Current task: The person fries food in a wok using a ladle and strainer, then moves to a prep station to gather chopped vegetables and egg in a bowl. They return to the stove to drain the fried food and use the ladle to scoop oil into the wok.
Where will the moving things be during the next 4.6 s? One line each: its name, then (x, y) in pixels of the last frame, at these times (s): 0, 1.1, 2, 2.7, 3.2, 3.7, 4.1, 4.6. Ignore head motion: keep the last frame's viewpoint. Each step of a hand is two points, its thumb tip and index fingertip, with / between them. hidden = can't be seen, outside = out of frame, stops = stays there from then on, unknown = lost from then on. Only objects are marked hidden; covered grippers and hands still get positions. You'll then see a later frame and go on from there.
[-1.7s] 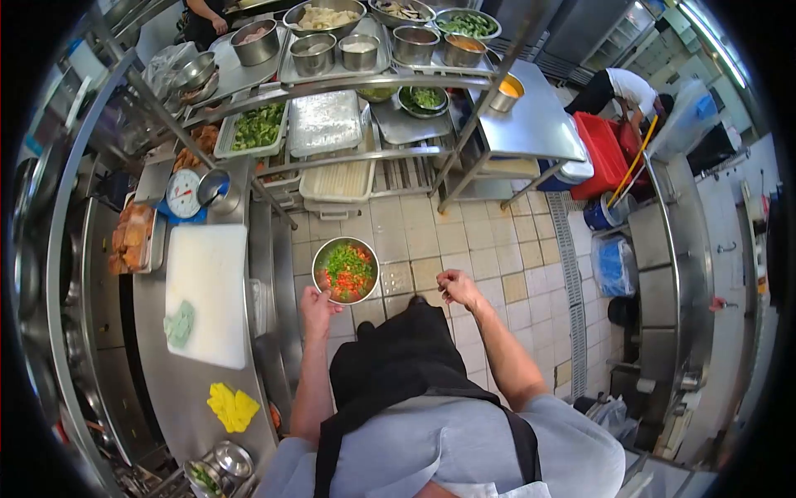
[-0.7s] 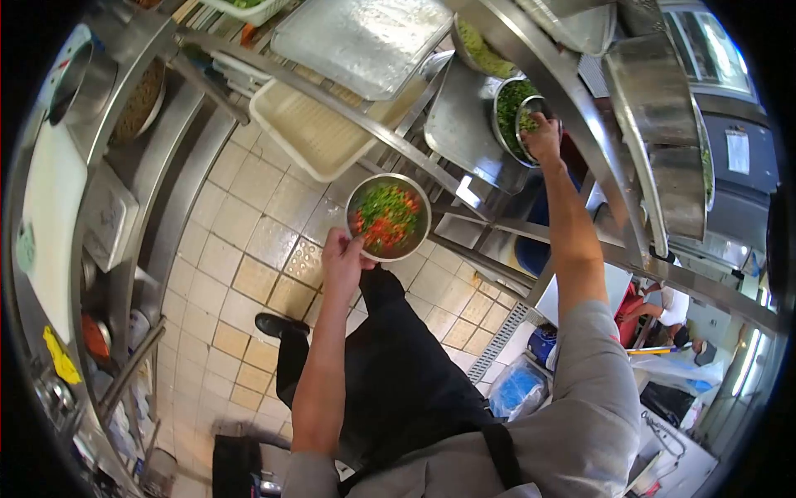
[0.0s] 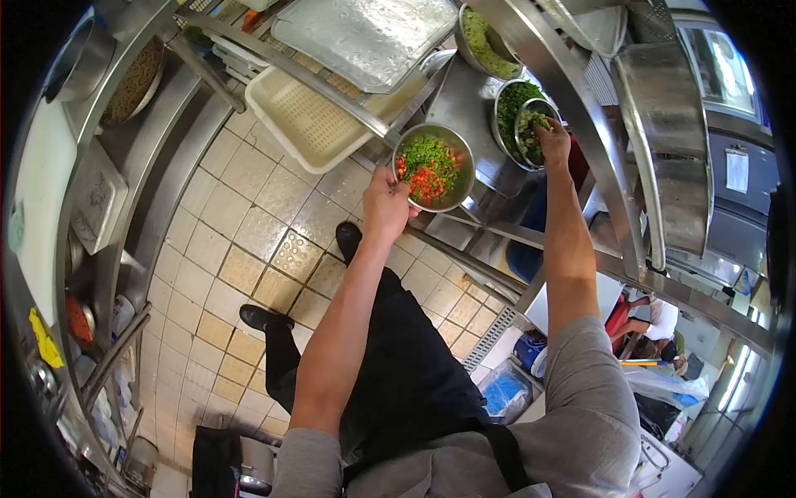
steel bowl of mixed chopped vegetables: (433, 168) (422, 173) (229, 324) (169, 456) (108, 467) (80, 434) stops
handful of chopped green vegetables: (541, 124) (460, 188) hidden hidden hidden hidden hidden hidden
left hand: (404, 182)/(401, 183) (407, 199)/(397, 207) (214, 395)/(210, 402) (185, 489)/(187, 492) (118, 488)/(121, 490) (86, 457)/(86, 456) unknown
right hand: (536, 129)/(544, 119) (473, 202)/(465, 188) (385, 352)/(377, 328) (132, 465)/(128, 454) unknown

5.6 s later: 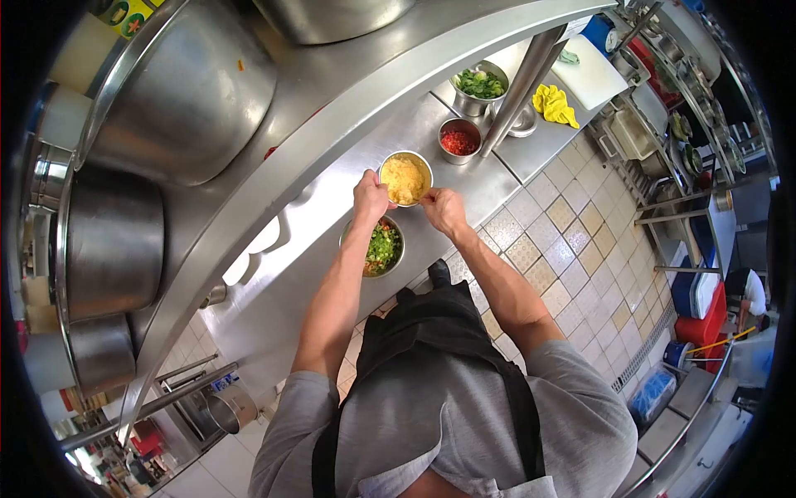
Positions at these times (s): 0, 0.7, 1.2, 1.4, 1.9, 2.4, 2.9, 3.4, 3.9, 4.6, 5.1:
steel pot of minced yellow food: (404, 178) (387, 172) (371, 177) (380, 182) (386, 185) (393, 190) (384, 188) (359, 176) (383, 179) (336, 187) (403, 155)
small metal spoon: (418, 197) (402, 190) (383, 213) (394, 180) (395, 207) (388, 210) (378, 201) (386, 236) (393, 177) (376, 221) hidden
left hand: (385, 184)/(380, 186) (364, 179)/(360, 180) (348, 187)/(343, 187) (354, 189)/(349, 188) (360, 194)/(357, 194) (367, 201)/(362, 201) (357, 201)/(351, 201) (336, 191)/(330, 189) (358, 179)/(354, 180) (318, 201)/(315, 197) (382, 154)/(379, 155)
right hand: (426, 200)/(425, 200) (415, 192)/(413, 194) (401, 218)/(403, 220) (407, 183)/(409, 183) (398, 205)/(397, 211) (397, 206)/(397, 209) (397, 205)/(396, 206) (396, 239)/(397, 238) (398, 175)/(398, 175) (385, 213)/(384, 210) (430, 188)/(419, 170)

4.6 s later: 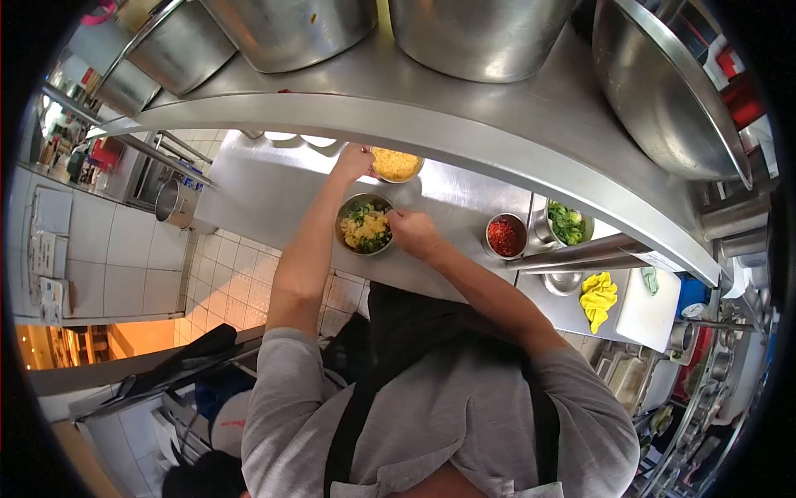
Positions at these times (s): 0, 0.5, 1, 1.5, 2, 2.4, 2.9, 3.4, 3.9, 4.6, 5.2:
steel bowl of mixed chopped vegetables: (366, 224) (366, 224) (357, 216) (338, 174) (338, 174) (338, 174) (338, 174) (338, 174) (338, 174) hidden hidden
steel pot of minced yellow food: (396, 164) (461, 200) (472, 190) (472, 190) (472, 190) (472, 190) (472, 190) (472, 190) (472, 190) (472, 190) hidden
left hand: (373, 157)/(375, 153) (445, 181)/(445, 180) (251, 261)/(256, 261) (194, 269)/(198, 269) (177, 276)/(178, 275) (169, 257)/(170, 259) (178, 129)/(179, 129) (254, 55)/(254, 59) (354, 20)/(354, 24) (353, 17)/(357, 18) (322, 29)/(324, 33)
right hand: (395, 216)/(398, 214) (443, 239)/(453, 220) (371, 220)/(375, 228) (247, 228)/(261, 228) (175, 208)/(182, 199) (169, 172)/(177, 165) (191, 122)/(201, 117) (245, 59)/(257, 58) (294, 59)/(306, 62) (352, 11)/(349, 18) (309, 9)/(313, 14)

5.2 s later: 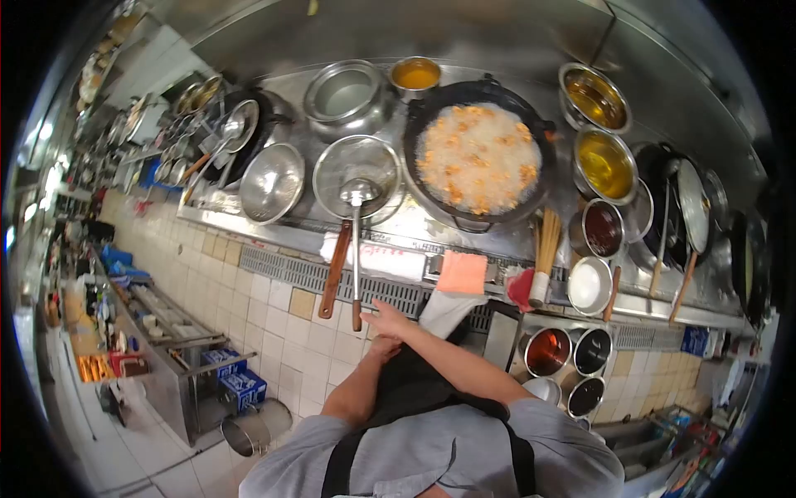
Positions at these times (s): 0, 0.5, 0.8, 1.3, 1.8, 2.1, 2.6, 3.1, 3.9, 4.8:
mesh strainer with wooden handle: (354, 181) (355, 181) (340, 147) (427, 102) (441, 107) (450, 97) (437, 115) (439, 133) (468, 144) (460, 155)
long steel ladle: (357, 243) (421, 188) (488, 186) (531, 171) (515, 175) (511, 170) (520, 191) (483, 192) (517, 154) (542, 144)
left hand: (392, 329)/(396, 331) (333, 273)/(343, 271) (324, 264)/(328, 263) (368, 216)/(362, 187) (390, 208)/(386, 193) (377, 223)/(369, 193) (384, 218)/(378, 195) (420, 221)/(418, 216) (436, 240)/(440, 235) (409, 267)/(418, 261)
right hand: (363, 314)/(370, 307) (425, 277)/(425, 271) (488, 261)/(495, 249) (513, 226)/(524, 222) (494, 212)/(496, 215) (499, 240)/(500, 234) (510, 229)/(512, 230) (478, 216)/(476, 218) (508, 235)/(523, 215) (532, 207)/(532, 196)

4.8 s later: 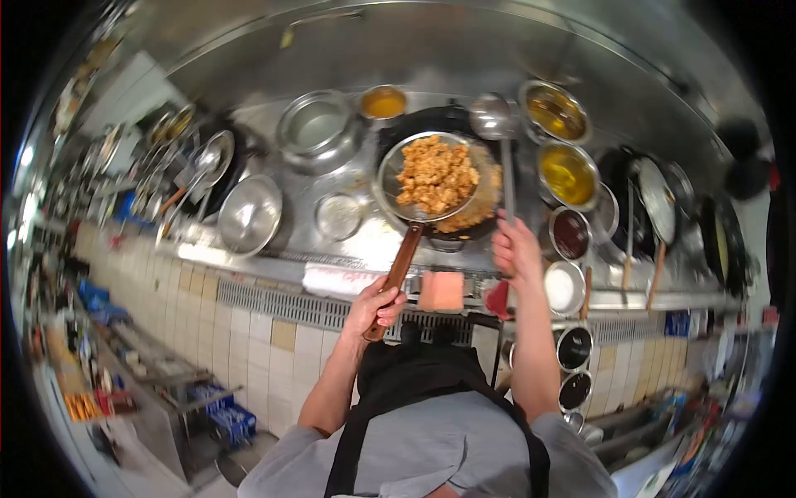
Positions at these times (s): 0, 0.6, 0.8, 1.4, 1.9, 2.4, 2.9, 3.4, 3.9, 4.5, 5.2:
mesh strainer with wooden handle: (430, 181) (230, 206) (218, 198) (347, 120) (408, 159) (426, 179) (431, 167) (393, 171) (212, 203) (265, 139) (443, 129)
long steel ladle: (506, 164) (482, 187) (483, 187) (484, 197) (499, 207) (468, 210) (481, 166) (507, 163) (445, 195) (488, 177) (524, 172)
left hand: (394, 288)/(402, 282) (248, 299)/(234, 283) (242, 299)/(225, 283) (325, 260)/(311, 236) (395, 281)/(379, 259) (415, 271)/(412, 265) (416, 289)/(417, 276) (374, 294)/(381, 279) (233, 305)/(218, 290) (265, 275)/(254, 255) (364, 220)/(359, 196)
right hand: (502, 223)/(500, 213) (484, 259)/(487, 244) (486, 272)/(493, 254) (495, 274)/(502, 256) (479, 265)/(479, 262) (464, 266)/(464, 264) (487, 259)/(495, 235) (509, 237)/(504, 223) (449, 263)/(451, 247) (487, 243)/(494, 227) (550, 223)/(549, 201)

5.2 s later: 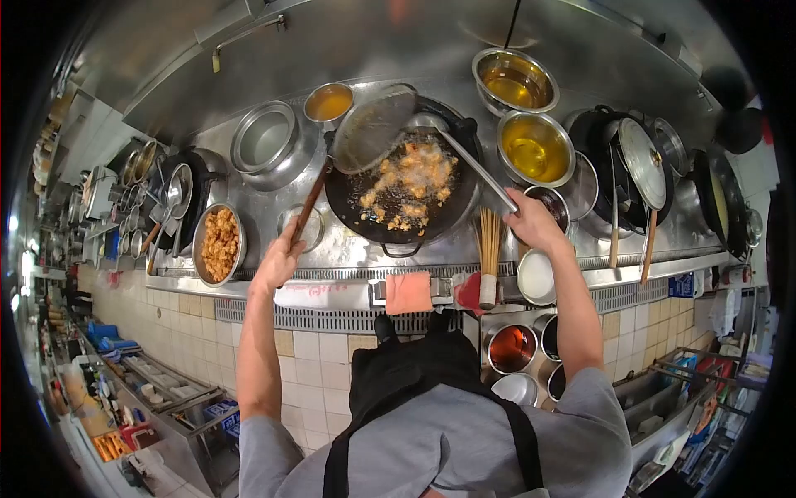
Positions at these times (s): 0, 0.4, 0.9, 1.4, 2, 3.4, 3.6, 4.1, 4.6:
mesh strainer with wooden handle: (372, 129) (359, 176) (419, 184) (395, 164) (417, 193) (155, 255) (149, 258) (135, 248) (222, 203)
long steel ladle: (471, 159) (479, 178) (476, 216) (476, 173) (477, 222) (191, 256) (192, 257) (216, 240) (298, 252)
left hand: (302, 244)/(296, 219) (315, 289)/(313, 270) (393, 281)/(395, 275) (380, 265)/(382, 256) (366, 293)/(371, 283) (186, 337)/(174, 324) (181, 343)/(171, 331) (172, 336)/(160, 323) (228, 302)/(217, 279)
right hand: (509, 215)/(507, 189) (510, 231)/(508, 209) (488, 282)/(490, 257) (490, 257)/(497, 230) (486, 304)/(492, 279) (200, 287)/(207, 278) (210, 298)/(214, 284) (238, 304)/(241, 280) (310, 327)/(321, 303)

